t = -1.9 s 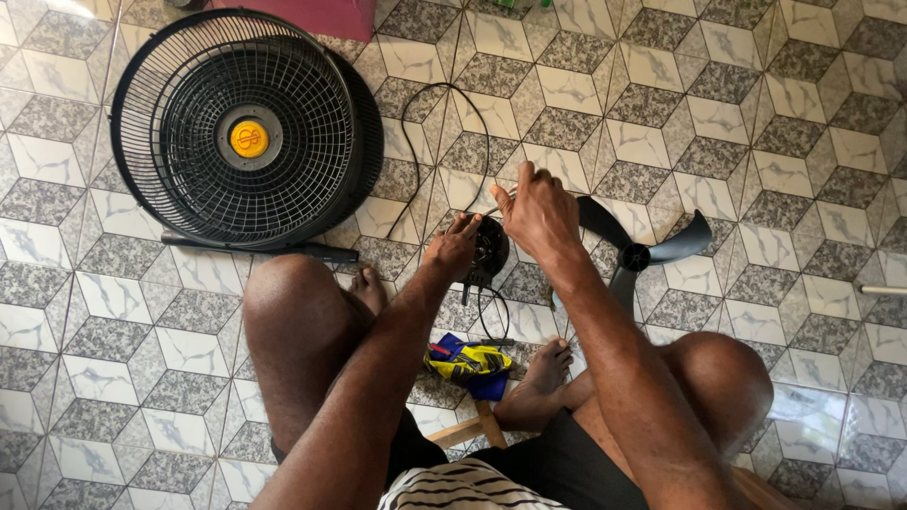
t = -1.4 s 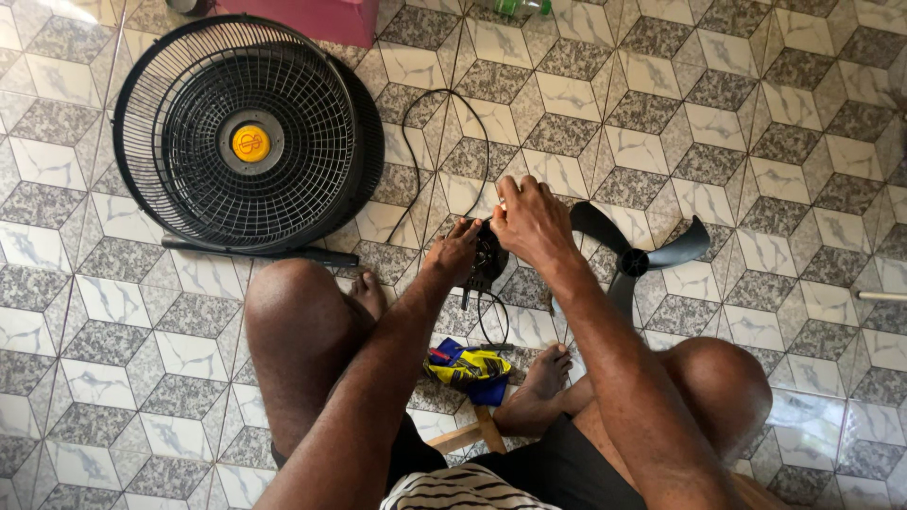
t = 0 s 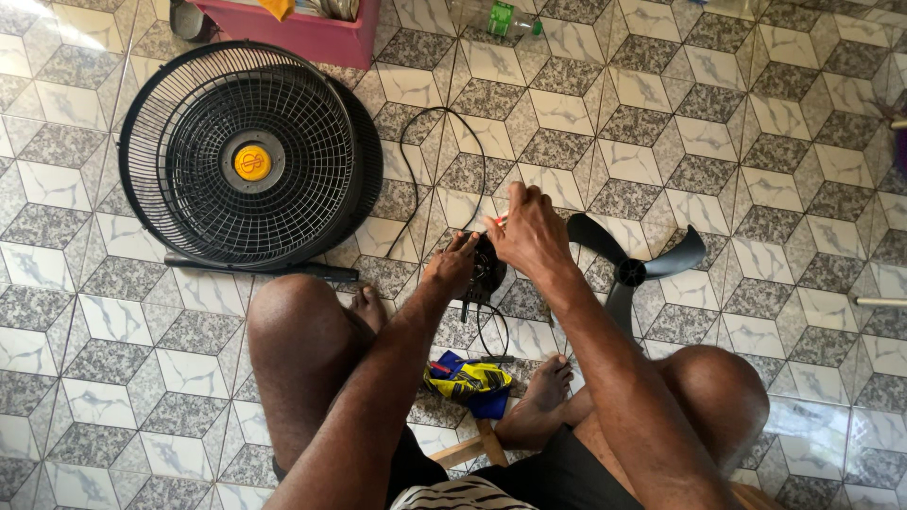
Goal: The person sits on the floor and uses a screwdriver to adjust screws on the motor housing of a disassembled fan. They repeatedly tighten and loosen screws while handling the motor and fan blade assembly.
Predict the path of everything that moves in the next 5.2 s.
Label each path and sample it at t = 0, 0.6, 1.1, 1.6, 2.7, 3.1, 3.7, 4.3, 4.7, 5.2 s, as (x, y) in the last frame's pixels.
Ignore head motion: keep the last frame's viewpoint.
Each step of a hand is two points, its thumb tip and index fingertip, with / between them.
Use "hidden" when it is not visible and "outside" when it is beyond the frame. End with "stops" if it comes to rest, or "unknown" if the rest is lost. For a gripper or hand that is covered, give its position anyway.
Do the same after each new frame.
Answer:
right hand: (487, 221)/(515, 196) (499, 238)/(507, 213) (496, 223)/(516, 202) (502, 239)/(511, 216) (493, 229)/(519, 202) (501, 232)/(508, 220) (496, 220)/(514, 207) (492, 220)/(520, 206) (500, 240)/(500, 226) (491, 239)/(495, 217)

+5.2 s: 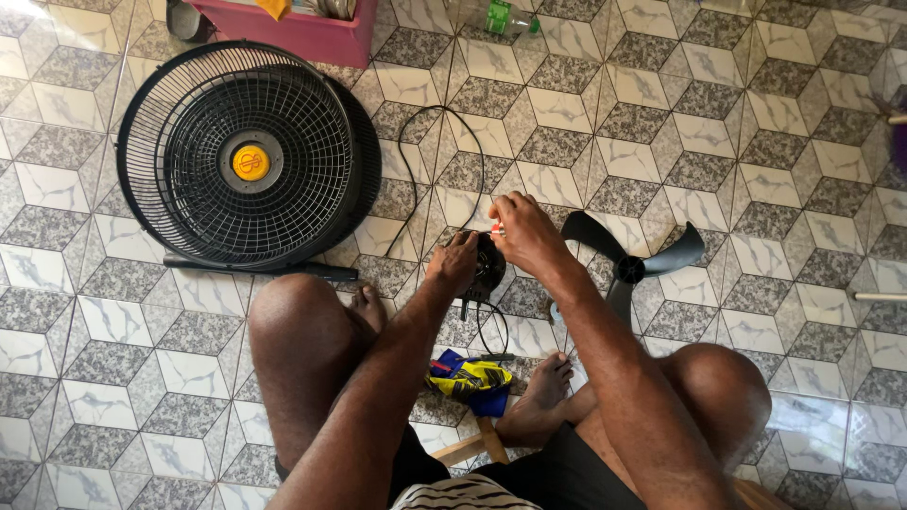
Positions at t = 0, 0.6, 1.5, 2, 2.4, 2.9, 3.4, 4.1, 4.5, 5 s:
left hand: (474, 267)/(472, 252) (471, 265)/(474, 250) (486, 242)/(492, 228) (481, 243)/(482, 241) (485, 244)/(482, 243) (479, 246)/(481, 243) (481, 244)/(482, 242) stops
right hand: (491, 236)/(494, 215) (496, 237)/(503, 227) (486, 234)/(503, 217) (483, 239)/(496, 218) (483, 247)/(485, 240) (481, 242)/(494, 238) (480, 239)/(503, 250) (497, 240)/(505, 222) (483, 237)/(515, 237) (484, 240)/(513, 212)

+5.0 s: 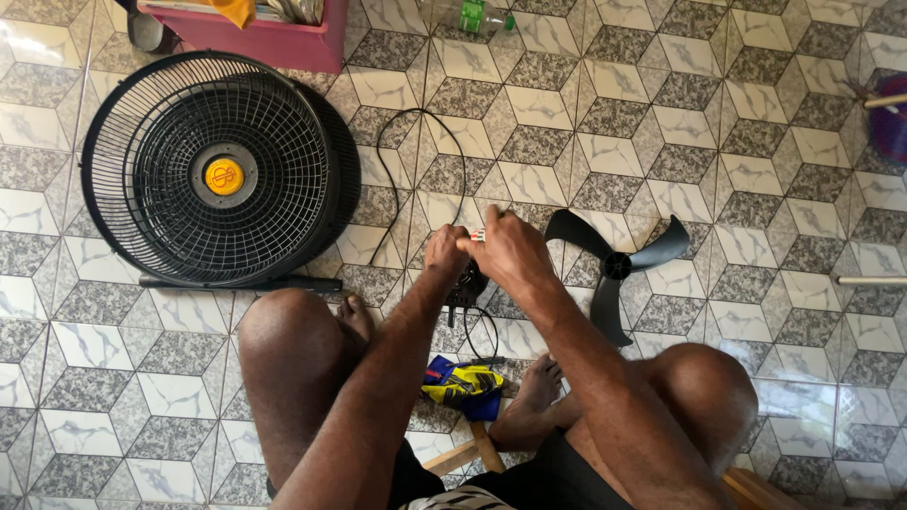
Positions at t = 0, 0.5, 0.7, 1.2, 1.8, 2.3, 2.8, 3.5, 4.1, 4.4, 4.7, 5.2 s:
red and white handled screwdriver: (479, 235) (481, 234) (476, 235) (475, 236) (485, 235) (489, 233) (490, 233) (496, 222) (494, 210) (489, 220) (465, 226) (451, 244)
left hand: (467, 243)/(465, 241) (475, 241)/(470, 242) (466, 245)/(465, 238) (466, 243)/(461, 245) (454, 244)/(465, 230) (454, 245)/(464, 231) (453, 241)/(458, 228) (427, 215)/(434, 219) (412, 194)/(426, 187) (404, 170)/(416, 162) (416, 127)/(429, 122) (446, 156)/(452, 126)
right hand: (468, 246)/(495, 217) (482, 241)/(491, 228) (468, 247)/(483, 222) (475, 253)/(479, 230) (487, 253)/(490, 229) (488, 252)/(493, 228) (487, 250)/(495, 225) (502, 229)/(508, 213) (510, 215)/(512, 206) (504, 232)/(501, 228) (471, 239)/(463, 235) (454, 257)/(449, 239)

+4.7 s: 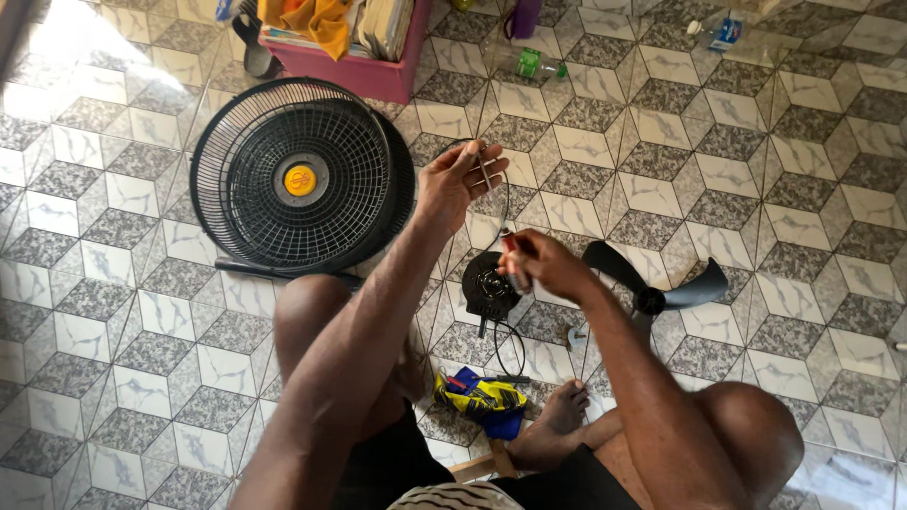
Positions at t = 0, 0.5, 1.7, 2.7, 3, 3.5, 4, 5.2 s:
red and white handled screwdriver: (506, 238) (492, 252) hidden (478, 306) (497, 302) (562, 312) (597, 336) (558, 347)
small metal screw: hidden hidden (535, 200) (556, 191) (573, 203) hidden hidden (605, 314)
left hand: (469, 147)/(481, 143) (495, 170)/(503, 144) (530, 209)/(534, 181) (536, 205)/(547, 186) (543, 207)/(552, 193) (600, 230)/(610, 216) (635, 268)/(640, 256) (579, 293)/(580, 285)
right hand: (511, 250)/(504, 247) (494, 266)/(490, 250) (541, 195)/(539, 199) (569, 187)/(564, 192) (583, 201)/(573, 205) (663, 237)/(657, 241) (678, 289)/(674, 288) (595, 305)/(600, 310)

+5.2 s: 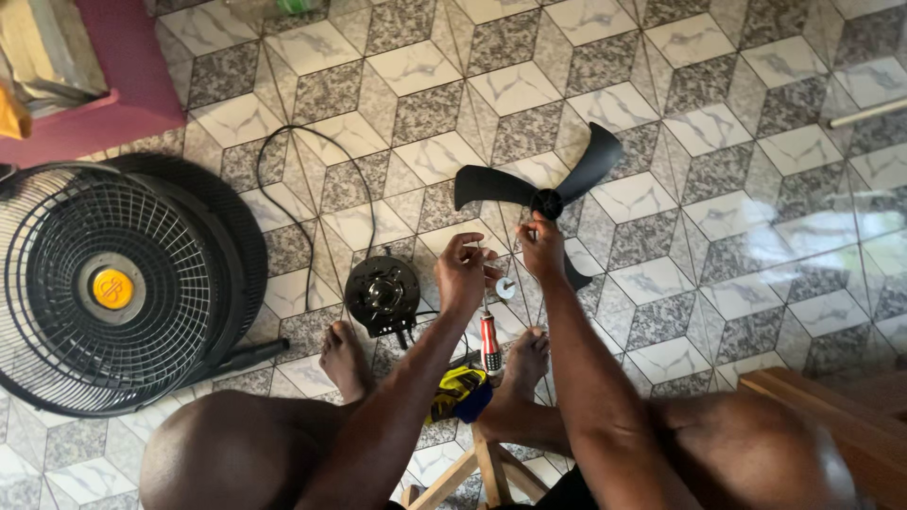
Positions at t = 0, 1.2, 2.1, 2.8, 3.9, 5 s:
red and white handled screwdriver: (488, 326) (468, 329) (456, 318) (419, 287) (434, 318) (431, 313)
black three-blade fan propeller: (547, 204) (488, 210) (458, 257) stops
left hand: (484, 250)/(482, 238) (450, 250)/(447, 238) (410, 235)/(403, 221) (301, 260)/(307, 242) (417, 294)/(420, 289) (411, 304)/(417, 294)
right hand: (518, 227)/(526, 228) (487, 216)/(492, 216) (446, 251)/(436, 267) (429, 299)/(425, 272) (432, 327)/(443, 310) (431, 324)/(438, 302)

